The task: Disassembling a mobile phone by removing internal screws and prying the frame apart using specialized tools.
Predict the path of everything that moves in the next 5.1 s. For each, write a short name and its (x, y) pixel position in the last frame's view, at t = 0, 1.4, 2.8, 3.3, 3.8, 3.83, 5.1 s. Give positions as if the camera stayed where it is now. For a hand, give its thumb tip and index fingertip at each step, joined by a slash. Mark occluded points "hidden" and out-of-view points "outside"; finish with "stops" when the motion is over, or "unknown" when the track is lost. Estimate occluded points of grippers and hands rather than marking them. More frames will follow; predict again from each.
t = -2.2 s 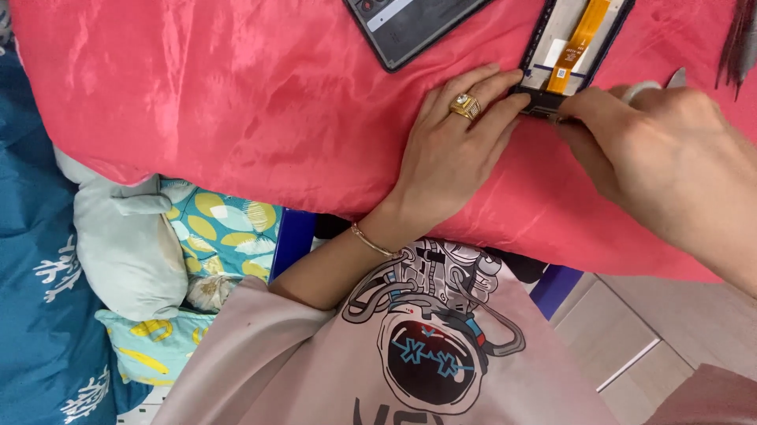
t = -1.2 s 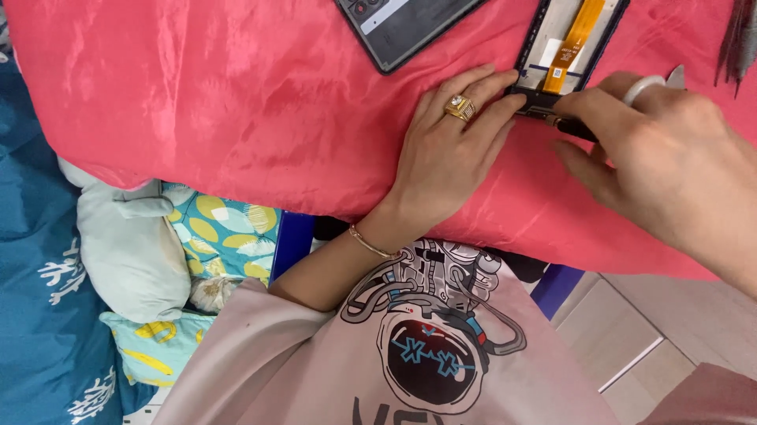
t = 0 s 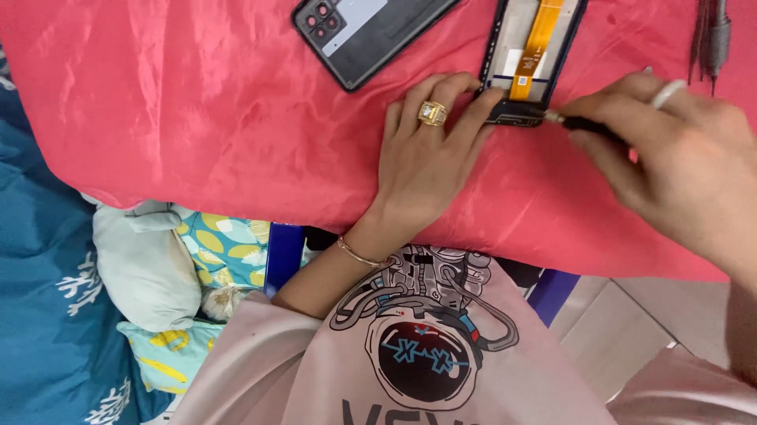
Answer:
opened black phone with orange ribbon cable: (543, 26) (616, 117) (607, 19) (527, 34) (502, 97) (503, 99) (496, 65)
black precision screwdriver: (583, 124) (687, 131) (663, 157) (645, 165) (646, 155) (648, 157) (648, 163)
left hand: (492, 125)/(494, 87) (601, 123)/(644, 79) (622, 80)/(657, 48) (576, 119)/(582, 39) (555, 128)/(579, 67) (555, 127)/(578, 68) (555, 123)/(559, 67)
right hand: (591, 132)/(575, 109) (666, 124)/(689, 99) (638, 152)/(664, 132) (629, 164)/(652, 140) (633, 164)/(653, 130) (638, 159)/(655, 129) (642, 160)/(652, 144)

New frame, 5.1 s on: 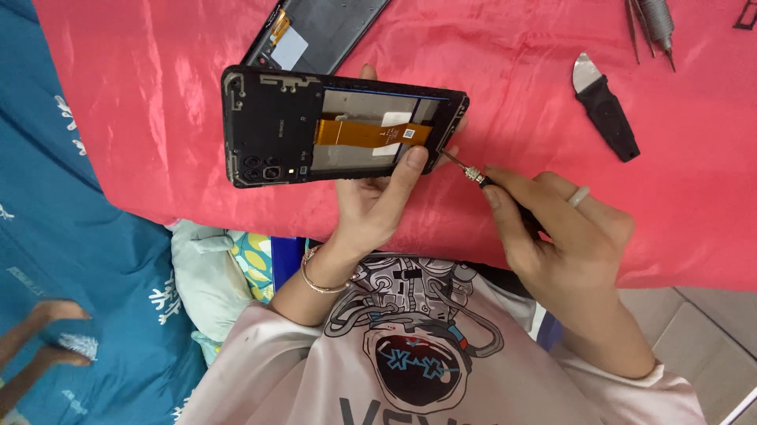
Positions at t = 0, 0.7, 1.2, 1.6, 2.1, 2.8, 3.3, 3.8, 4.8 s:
opened black phone with orange ribbon cable: (343, 126) (360, 145) (409, 133) (390, 148) (386, 158) (343, 79) (368, 111) (369, 113) (352, 117)
black precision screwdriver: (497, 191) (483, 185) (531, 165) (520, 158) (503, 156) (519, 155) (521, 170) (521, 172) (521, 155)
left hand: (420, 161)/(408, 113) (425, 157)/(416, 117) (455, 145)/(465, 90) (450, 137)/(468, 93) (449, 133)/(460, 76) (435, 129)/(402, 53) (467, 141)/(461, 143) (465, 138)/(459, 149) (430, 127)/(446, 61)
right hand: (495, 188)/(493, 174) (485, 189)/(480, 164) (523, 167)/(512, 142) (507, 166)/(505, 129) (510, 150)/(503, 123) (488, 166)/(494, 148) (480, 174)/(486, 153) (484, 178)/(492, 168) (515, 161)/(531, 144)

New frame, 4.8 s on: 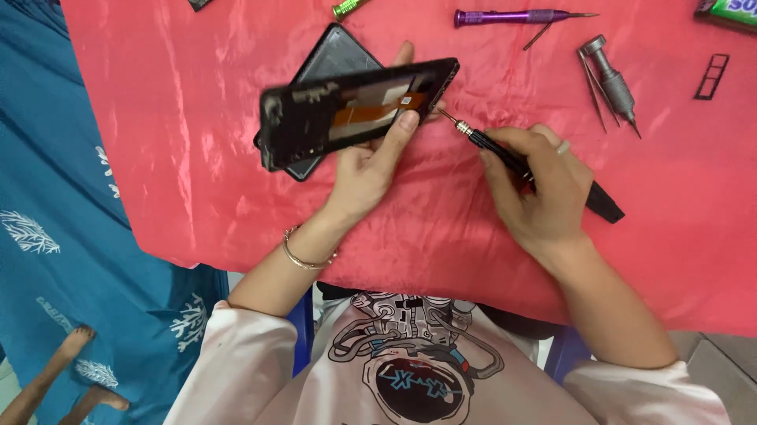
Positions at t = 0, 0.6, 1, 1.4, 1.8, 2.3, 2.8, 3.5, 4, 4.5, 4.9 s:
opened black phone with orange ribbon cable: (358, 112) (360, 116) (361, 118) (367, 116) (378, 142) (379, 154) (380, 156) (383, 157) (378, 158) (378, 163) (378, 166)
black precision screwdriver: (488, 145) (487, 146) (484, 146) (480, 146) (479, 142) (475, 146) (476, 148) (477, 153) (473, 155) stops
left hand: (415, 120)/(423, 73) (418, 122)/(425, 82) (414, 116)/(430, 81) (417, 118)/(422, 73) (429, 120)/(430, 68) (429, 118)/(440, 76) (433, 118)/(439, 77) (429, 118)/(444, 83) (425, 122)/(440, 82) (425, 123)/(440, 90) (424, 127)/(436, 92)
right hand: (486, 152)/(493, 133) (481, 145)/(484, 134) (477, 146)/(479, 135) (477, 144)/(474, 128) (473, 147)/(468, 124) (477, 142)/(465, 123) (470, 145)/(470, 114) (475, 148)/(463, 132) (463, 162)/(467, 128) (474, 149)/(460, 129) (465, 157)/(462, 134)

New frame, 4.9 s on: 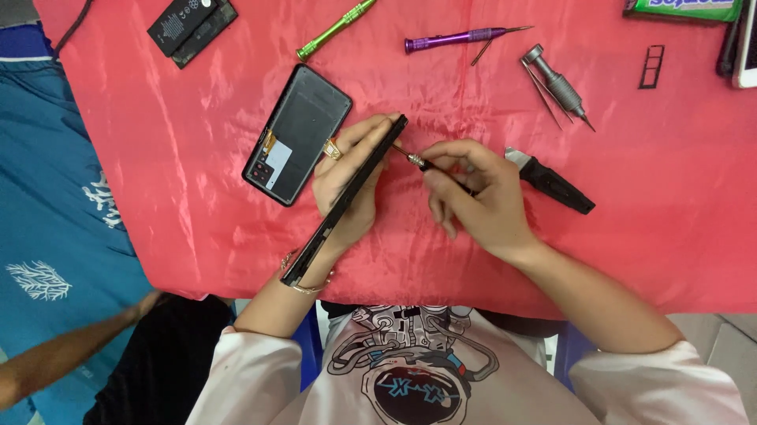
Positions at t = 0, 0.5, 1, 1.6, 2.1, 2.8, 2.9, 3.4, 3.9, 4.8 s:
opened black phone with orange ribbon cable: (344, 198) (344, 198) (345, 198) (334, 188) (311, 155) (349, 209) (350, 206) (344, 210) (344, 201) (344, 201)
black precision screwdriver: (438, 174) (438, 173) (437, 172) (440, 175) (448, 163) (472, 171) (459, 168) (430, 159) (432, 235) (419, 263)
left hand: (382, 158)/(390, 122) (383, 155)/(390, 122) (384, 157)/(393, 122) (379, 153)/(388, 119) (377, 143)/(390, 126) (387, 207)/(413, 223) (383, 225)/(400, 219) (353, 225)/(346, 205) (386, 249)/(382, 240) (368, 231)/(378, 226)
right hand: (432, 175)/(426, 153) (428, 181)/(422, 152) (443, 167)/(426, 149) (427, 179)/(425, 150) (450, 161)/(437, 148) (451, 173)/(455, 154) (439, 173)/(442, 157) (423, 164)/(420, 156) (415, 248)/(417, 251) (408, 261)/(407, 249)

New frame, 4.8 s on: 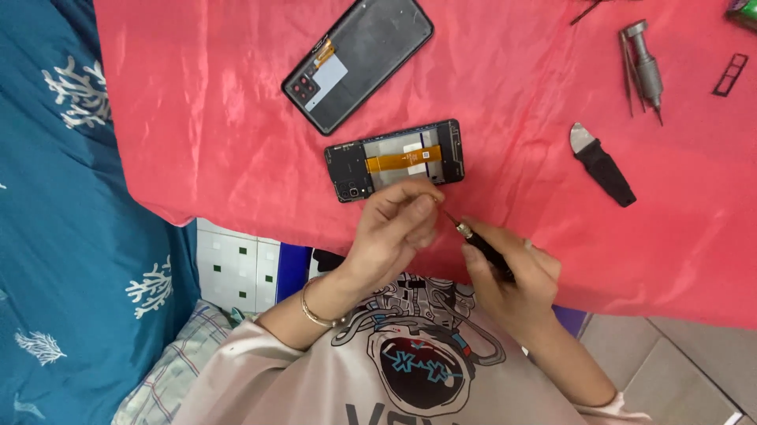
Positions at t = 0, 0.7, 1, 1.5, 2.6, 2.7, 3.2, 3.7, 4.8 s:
black precision screwdriver: (480, 246) (485, 239) (492, 239) (491, 243) (491, 242) (492, 243) (497, 243) (504, 228) (488, 149)
left hand: (429, 200)/(443, 197) (427, 208)/(431, 200) (429, 209)/(427, 210) (428, 225)/(426, 218) (437, 231)/(424, 202) (435, 229)/(422, 203) (438, 236)/(431, 210) (436, 217)/(433, 198) (442, 141)/(445, 107)
right hand: (464, 240)/(469, 228) (478, 245)/(478, 219) (484, 246)/(484, 218) (483, 252)/(480, 224) (485, 247)/(484, 225) (488, 249)/(485, 226) (488, 250)/(481, 231) (493, 238)/(491, 214) (478, 154)/(471, 128)

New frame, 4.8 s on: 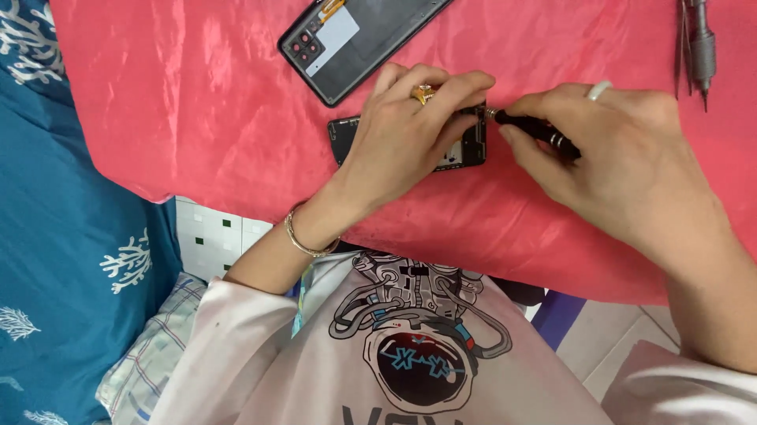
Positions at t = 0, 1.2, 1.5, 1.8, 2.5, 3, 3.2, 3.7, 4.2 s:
black precision screwdriver: (532, 128) (514, 122) (513, 122) (511, 121) (503, 120) (487, 110) (496, 103) (488, 109) (488, 105)
left hand: (475, 117)/(489, 78) (451, 119)/(466, 63) (451, 117)/(465, 66) (452, 116)/(462, 64) (451, 115)/(451, 81) (435, 164)/(420, 102) stops
right hand: (520, 132)/(516, 103) (502, 125)/(503, 101) (502, 124)/(504, 103) (498, 125)/(499, 102) (496, 123)/(505, 109) (497, 105)/(528, 103) (486, 92)/(539, 92) (510, 96)/(519, 82) (492, 91)/(530, 91)

